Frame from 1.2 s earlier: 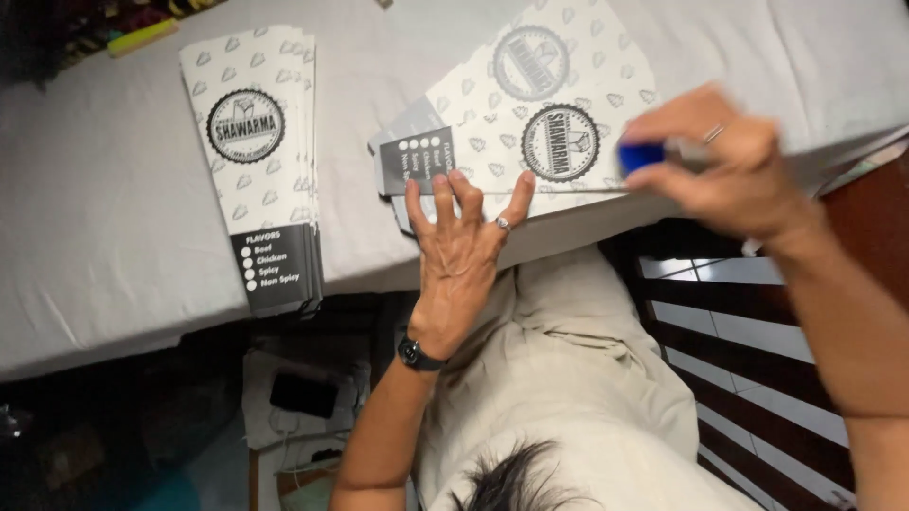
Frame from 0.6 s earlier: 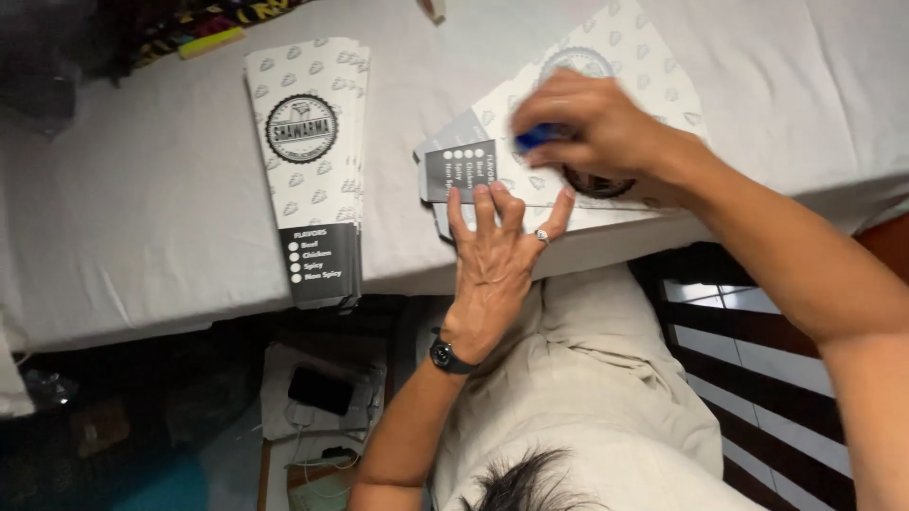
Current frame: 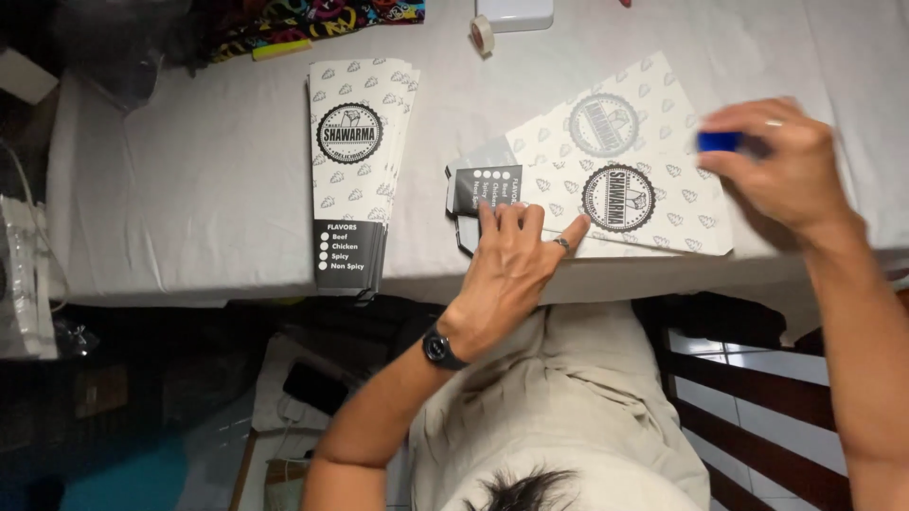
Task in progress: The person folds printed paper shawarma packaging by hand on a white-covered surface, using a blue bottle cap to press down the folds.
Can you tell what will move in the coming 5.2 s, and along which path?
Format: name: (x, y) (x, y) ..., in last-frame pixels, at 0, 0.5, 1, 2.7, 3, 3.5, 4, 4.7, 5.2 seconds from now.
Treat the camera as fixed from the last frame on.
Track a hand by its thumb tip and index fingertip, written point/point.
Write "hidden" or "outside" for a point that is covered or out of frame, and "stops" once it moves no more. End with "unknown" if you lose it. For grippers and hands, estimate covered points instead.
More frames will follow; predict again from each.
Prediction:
blue bottle cap: (717, 142) (764, 159) (768, 151) hidden hidden hidden hidden hidden hidden
folded shawarma wrapper: (585, 200) (588, 174) (359, 163) (368, 200) stops
stack of unfolded shawarma wrappers: (589, 149) (589, 149) (589, 149) (572, 188) (569, 189) (571, 266) (512, 362) (342, 413) (281, 414)
left hand: (524, 239)/(581, 210) (513, 194)/(552, 180) (397, 221)/(326, 204) (509, 228)/(485, 206) (507, 227)/(480, 204) (517, 299)/(472, 261) (459, 408)/(445, 372) (339, 479)/(338, 470) (322, 438)/(328, 442)
right hand: (695, 162)/(703, 128) (744, 168)/(760, 139) (749, 165)/(762, 137) unknown

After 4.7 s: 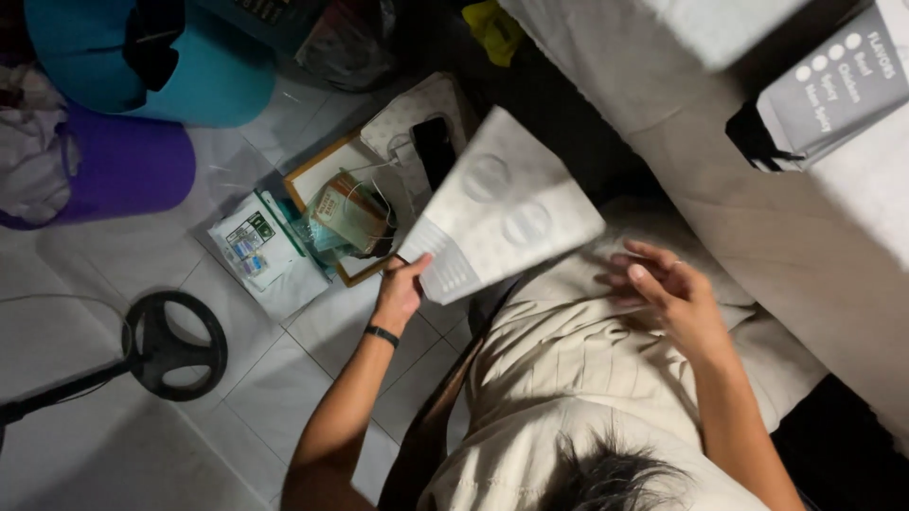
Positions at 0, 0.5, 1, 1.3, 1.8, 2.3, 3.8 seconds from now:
stack of unfolded shawarma wrappers: (494, 213) (406, 152) (413, 157) (410, 153) (477, 153) (509, 145) (462, 139)
black smartphone: (433, 149) (433, 149) (433, 149) (433, 149) (433, 149) (433, 149) (371, 137)
left hand: (430, 253)/(430, 244) (410, 198)/(410, 205) (421, 203)/(427, 208) (422, 201)/(413, 211) (467, 211)/(460, 216) (411, 194)/(378, 194) (443, 169)/(404, 170)
right hand: (635, 270)/(627, 243) (745, 314)/(728, 299) (745, 310)/(730, 300) (732, 300)/(721, 295) (492, 165)/(508, 171) (504, 177)/(511, 150) (465, 156)/(478, 148)

